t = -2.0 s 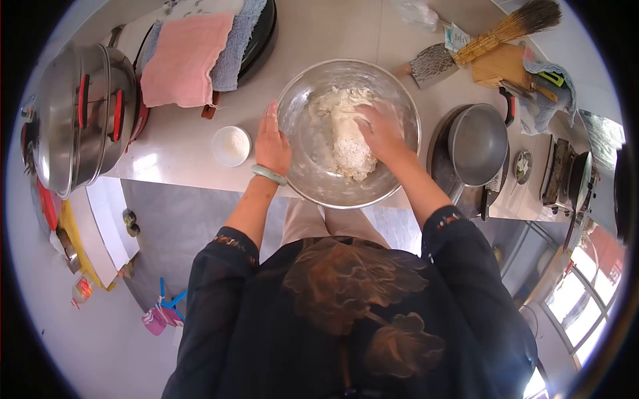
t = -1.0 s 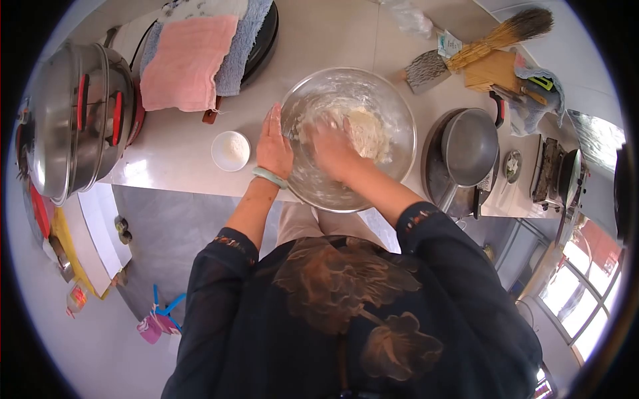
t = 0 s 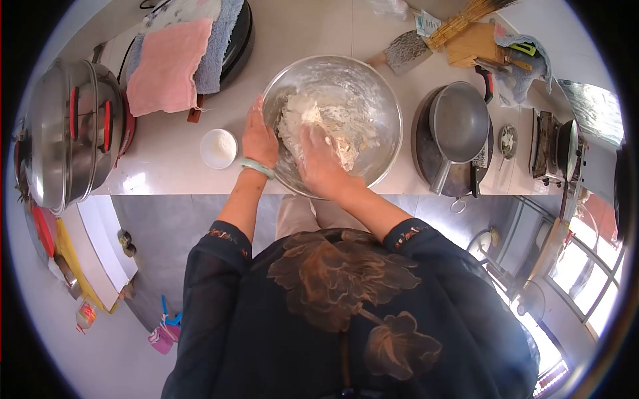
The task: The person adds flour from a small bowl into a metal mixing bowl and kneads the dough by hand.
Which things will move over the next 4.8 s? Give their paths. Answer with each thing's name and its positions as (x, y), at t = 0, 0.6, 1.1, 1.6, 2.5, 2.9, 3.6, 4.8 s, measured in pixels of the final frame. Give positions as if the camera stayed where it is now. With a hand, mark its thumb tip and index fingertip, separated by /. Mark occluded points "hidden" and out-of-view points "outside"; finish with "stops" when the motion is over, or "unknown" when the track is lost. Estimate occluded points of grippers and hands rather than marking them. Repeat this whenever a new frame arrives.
lump of dough: (316, 132) (314, 134) (314, 134) (314, 134) (302, 125) (304, 125) (308, 131) (325, 132)
right hand: (299, 155)/(305, 126) (343, 102)/(335, 95) (346, 110)/(335, 104) (359, 118)/(359, 108) (305, 121)/(312, 103) (312, 163)/(310, 138) (281, 118)/(288, 102) (317, 154)/(302, 147)

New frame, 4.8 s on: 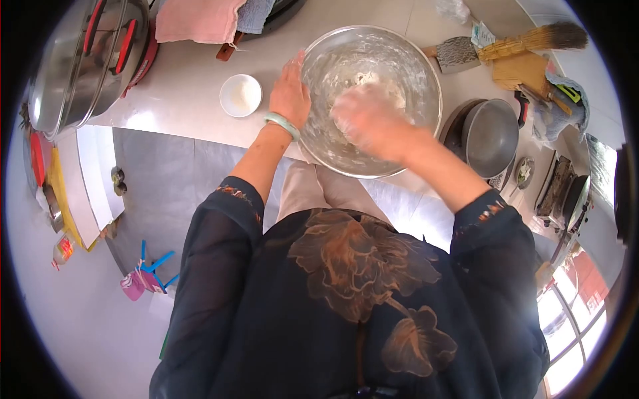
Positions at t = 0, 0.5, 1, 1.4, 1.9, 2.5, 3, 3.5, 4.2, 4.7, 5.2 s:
lump of dough: (367, 105) (373, 99) (386, 107) (382, 96) (375, 99) (354, 111) (364, 117) (362, 117) (380, 111) (379, 110) (359, 109)
right hand: (353, 125)/(338, 113) (343, 117)/(340, 114) (388, 130)/(381, 113) (387, 126)/(378, 104) (404, 95)/(415, 92) (336, 111)/(330, 107) (372, 145)/(364, 127) (333, 95)/(333, 95) (384, 122)/(381, 113) (405, 94)/(408, 91) (347, 135)/(346, 106)

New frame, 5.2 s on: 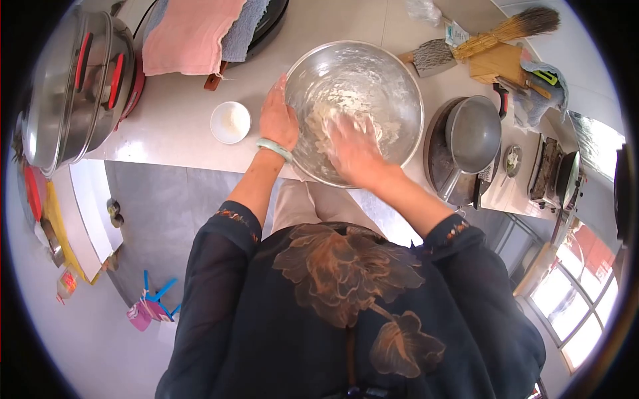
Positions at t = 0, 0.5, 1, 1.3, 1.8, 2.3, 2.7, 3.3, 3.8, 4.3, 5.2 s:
lump of dough: (344, 125) (337, 132) (340, 127) (340, 127) (340, 127) (340, 127) (340, 132) (337, 131) (349, 128) (360, 129) (352, 123)
left hand: (285, 105)/(284, 74) (288, 110)/(282, 77) (306, 131)/(299, 117) (315, 143)/(303, 126) (309, 144)/(301, 125) (291, 131)/(273, 110) (291, 131)/(274, 109) (291, 129)/(273, 110) (291, 131)/(276, 111) (290, 128)/(277, 110) (290, 125)/(278, 109)
right hand: (335, 151)/(332, 123) (344, 156)/(335, 135) (237, 138)/(227, 128) (229, 127)/(224, 121) (228, 133)/(225, 133) (337, 98)/(332, 94) (369, 120)/(351, 102) (342, 119)/(336, 97) (328, 126)/(322, 109) (347, 91)/(353, 86) (350, 115)/(345, 97)

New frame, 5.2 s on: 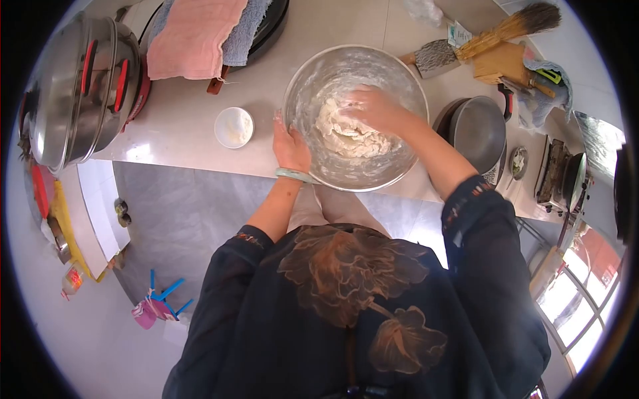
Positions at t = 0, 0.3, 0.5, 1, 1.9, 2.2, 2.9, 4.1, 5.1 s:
lump of dough: (353, 126) (353, 125) (349, 122) (348, 101) stops
right hand: (351, 118)/(346, 99) (382, 118)/(390, 111) (366, 120)/(373, 113) (341, 105)/(338, 89) (342, 154)/(350, 147) (390, 120)/(388, 116) (363, 154)/(362, 148) (392, 113)/(392, 105) (327, 159)/(324, 142)

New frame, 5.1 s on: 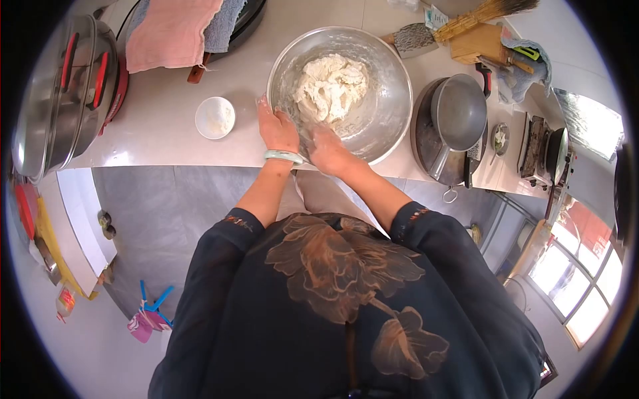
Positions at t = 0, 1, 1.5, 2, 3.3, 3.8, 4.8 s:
lump of dough: (330, 88) (330, 88) (336, 80) (337, 76) (325, 108) (323, 103) (327, 103)
right hand: (313, 143)/(308, 127) (320, 157)/(310, 140) (332, 114)/(331, 93) (337, 94)/(337, 79) (340, 123)/(334, 107) (312, 74)/(315, 69) (346, 99)/(338, 97)

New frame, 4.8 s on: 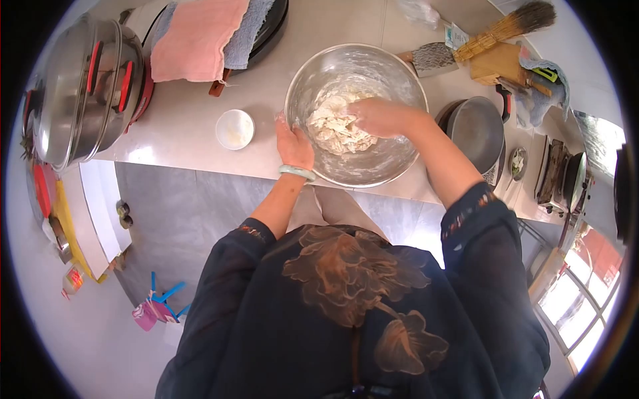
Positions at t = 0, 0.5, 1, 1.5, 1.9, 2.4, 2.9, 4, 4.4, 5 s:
lump of dough: (341, 123) (350, 116) (359, 121) (357, 127) (357, 127) (357, 127) (372, 123) (401, 152) (401, 152) (365, 142)
small white bowl: (235, 130) (235, 130) (235, 130) (235, 130) (237, 131) (383, 118) (341, 74) (398, 124) (407, 95) (273, 125)
left hand: (295, 128)/(287, 111) (295, 126)/(286, 111) (296, 127)/(284, 112) (239, 149)/(244, 151) (234, 141)/(230, 132) (358, 117)/(383, 97) (316, 84)/(318, 46) (376, 109)/(407, 99) (379, 83)/(415, 68) (266, 146)/(264, 117)
right hand: (359, 121)/(352, 118) (325, 144)/(326, 140) (370, 130)/(364, 121) (373, 145)/(365, 134) (381, 142)/(376, 135) (386, 113)/(371, 106) (384, 107)/(379, 100) (407, 134)/(406, 120) (403, 138)/(403, 121) (368, 110)/(363, 106)

